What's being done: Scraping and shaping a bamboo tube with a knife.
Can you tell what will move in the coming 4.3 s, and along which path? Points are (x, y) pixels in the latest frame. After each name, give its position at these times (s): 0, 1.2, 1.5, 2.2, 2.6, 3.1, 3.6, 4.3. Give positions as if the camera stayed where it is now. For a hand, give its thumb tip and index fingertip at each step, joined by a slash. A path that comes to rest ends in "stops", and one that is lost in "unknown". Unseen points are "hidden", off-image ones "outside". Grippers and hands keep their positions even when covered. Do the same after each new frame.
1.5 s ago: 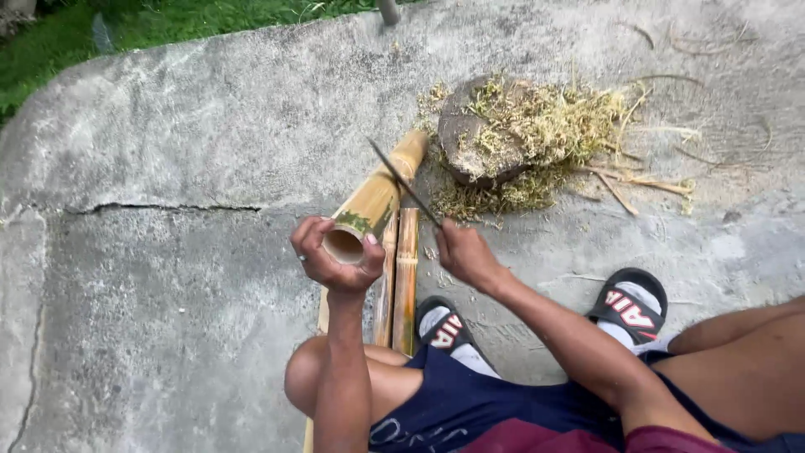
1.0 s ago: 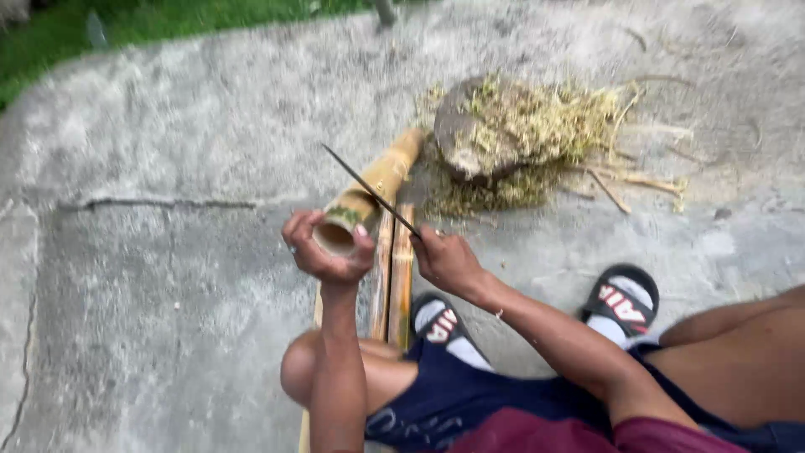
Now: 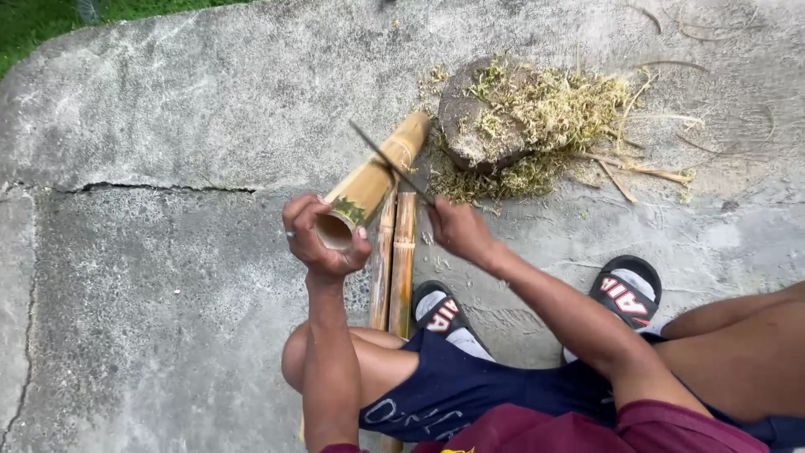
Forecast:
long-bladed knife: (400, 172) (422, 162) (413, 167) (363, 200) (361, 211) (393, 182) (385, 188) (411, 178)
left hand: (362, 233)/(331, 213) (362, 228)/(330, 209) (352, 226)/(320, 207) (347, 213)/(309, 203) (350, 213)/(309, 204) (344, 219)/(311, 207) (345, 220)/(309, 206) (343, 214)/(306, 202)
right hand: (429, 209)/(437, 213) (443, 205)/(447, 210) (435, 206)/(438, 210) (401, 243)/(406, 240) (407, 244)/(413, 242) (421, 218)/(426, 222) (419, 225)/(426, 232) (437, 214)/(442, 225)

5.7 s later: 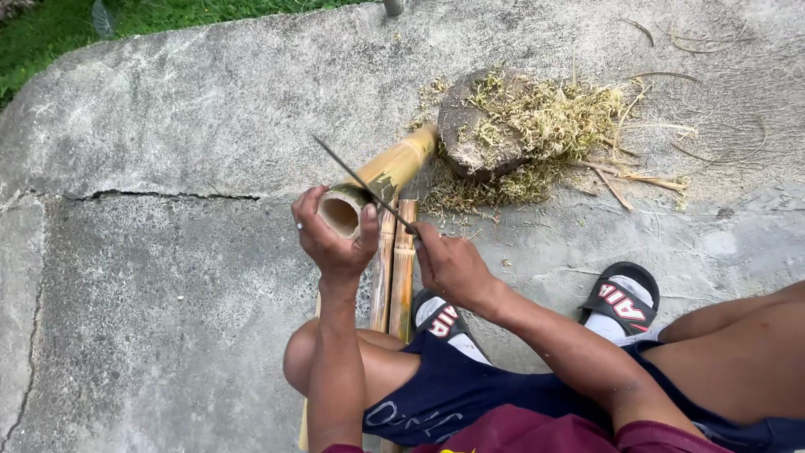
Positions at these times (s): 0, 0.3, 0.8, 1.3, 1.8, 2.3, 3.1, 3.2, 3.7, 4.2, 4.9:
long-bladed knife: (375, 196) (364, 210) (372, 210) (381, 189) (415, 176) (375, 201) (381, 210) (410, 174) (383, 194) (387, 191) (393, 193)
left hand: (371, 211)/(324, 187) (363, 217)/(319, 200) (360, 208)/(317, 194) (368, 212)/(327, 195) (365, 222)/(326, 204) (368, 226)/(326, 208) (366, 229)/(325, 209) (360, 229)/(320, 211) (363, 228)/(323, 208) (360, 225)/(319, 205) (358, 216)/(320, 198)
right hand: (420, 246)/(415, 228) (419, 251)/(417, 241) (421, 248)/(423, 237) (430, 223)/(433, 221) (445, 221)/(449, 222) (423, 235)/(432, 240) (427, 235)/(433, 235) (442, 211)/(448, 216) (429, 220)/(436, 220) (431, 228)/(437, 228) (425, 231)/(430, 230)

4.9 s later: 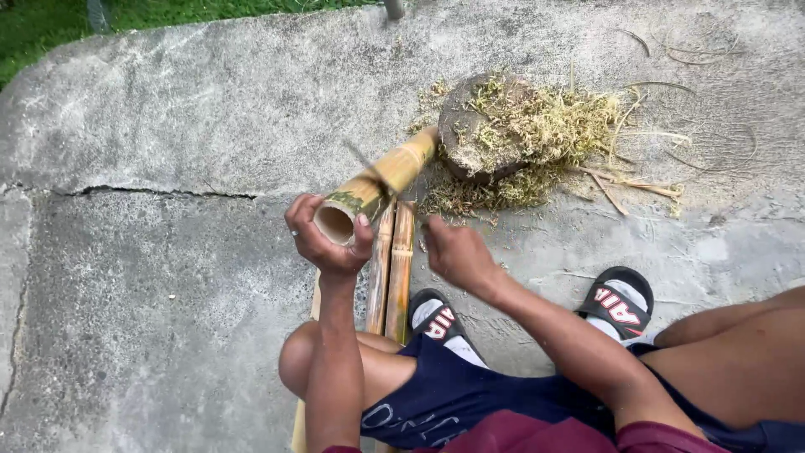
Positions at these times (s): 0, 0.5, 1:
long-bladed knife: (395, 194) (373, 204) (380, 203)
left hand: (361, 216)/(322, 197) (357, 211)/(314, 196) (349, 201)/(306, 189)
right hand: (426, 233)/(431, 232) (416, 247)/(420, 241) (429, 247)/(429, 241)

